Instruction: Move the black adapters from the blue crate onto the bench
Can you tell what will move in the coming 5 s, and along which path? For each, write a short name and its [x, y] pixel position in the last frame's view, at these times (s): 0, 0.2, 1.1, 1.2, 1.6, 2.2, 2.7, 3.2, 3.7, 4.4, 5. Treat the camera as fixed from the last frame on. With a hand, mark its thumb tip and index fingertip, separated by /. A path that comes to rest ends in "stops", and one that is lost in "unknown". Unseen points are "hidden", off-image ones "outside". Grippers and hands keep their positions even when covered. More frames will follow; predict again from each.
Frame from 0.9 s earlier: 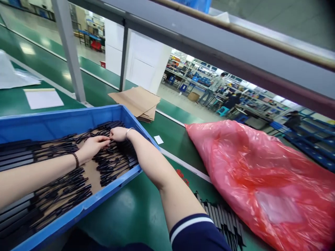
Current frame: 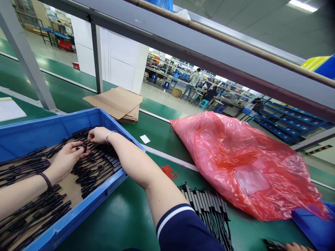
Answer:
bunch of black adapter cables: [85, 145] [90, 145] [85, 149] [85, 148] [85, 149] [86, 148] [89, 147] [88, 147] [86, 152] [84, 165] [85, 168]
left hand: [85, 147]/[84, 143] [84, 148]/[83, 146] [84, 150]/[83, 148] [84, 151]/[83, 148] [84, 150]/[84, 147] [86, 149]/[86, 148] [87, 149]/[88, 146] [79, 145]/[83, 146] [83, 158]/[86, 150] [78, 164]/[86, 158] [60, 172]/[73, 173]
right hand: [93, 142]/[90, 142] [89, 139]/[89, 140] [86, 146]/[85, 146] [86, 146]/[85, 146] [86, 147]/[85, 144] [87, 146]/[84, 142] [90, 148]/[90, 140] [93, 146]/[92, 141] [94, 152]/[93, 150] [94, 175]/[86, 172] [98, 172]/[93, 174]

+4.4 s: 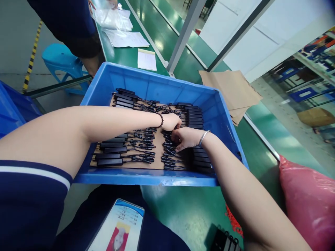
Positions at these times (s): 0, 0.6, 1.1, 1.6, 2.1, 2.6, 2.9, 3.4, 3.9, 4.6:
bunch of black adapter cables: [176, 135] [177, 140] [179, 143] [181, 140] [181, 140] [184, 133] [186, 133] [186, 134] [181, 136] [184, 137]
left hand: [172, 131]/[178, 130] [166, 131]/[169, 137] [166, 141]/[169, 139] [166, 147]/[168, 145] [168, 150]/[171, 145] [174, 143]/[175, 139] [168, 146]/[173, 143] [169, 150]/[169, 149] [176, 140]/[180, 136] [167, 158]/[167, 154]
right hand: [179, 151]/[175, 143] [183, 150]/[176, 148] [184, 151]/[181, 148] [185, 150]/[176, 146] [185, 147]/[179, 144] [180, 145]/[183, 143] [181, 145]/[183, 143] [182, 145]/[184, 143] [180, 147]/[181, 143] [184, 147]/[182, 146]

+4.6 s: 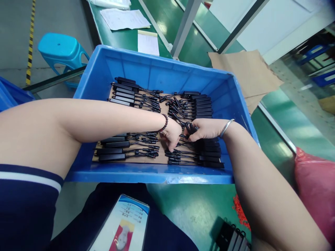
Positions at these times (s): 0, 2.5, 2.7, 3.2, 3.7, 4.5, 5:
bunch of black adapter cables: [191, 130] [193, 128] [194, 129] [192, 132] [190, 138] [199, 136] [200, 139]
left hand: [172, 153]/[172, 148] [187, 158]/[187, 159] [187, 147]/[187, 148] [186, 133]/[193, 133] [196, 132]/[203, 134] [203, 146]/[201, 132] [205, 145]/[206, 138]
right hand: [190, 141]/[188, 139] [192, 138]/[190, 138] [192, 138]/[190, 138] [193, 139]/[191, 137] [183, 149]/[184, 143] [208, 150]/[208, 128] [279, 226]/[275, 220]

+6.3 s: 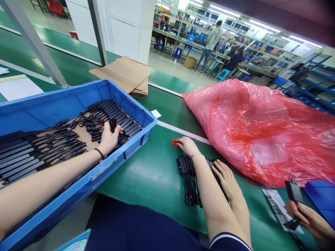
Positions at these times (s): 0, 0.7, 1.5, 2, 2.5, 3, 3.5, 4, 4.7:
pinch of small red caps: [176, 143] [186, 137] [117, 117] [122, 120] [121, 121] [121, 122] [121, 124] [121, 126] [121, 123]
right hand: [177, 143]/[175, 142] [186, 132]/[187, 134] [119, 119]/[117, 117] [123, 121]/[121, 120] [120, 122]/[122, 120] [121, 123]/[123, 122] [124, 125]/[124, 126] [124, 130]/[123, 129] [122, 124]/[122, 123]

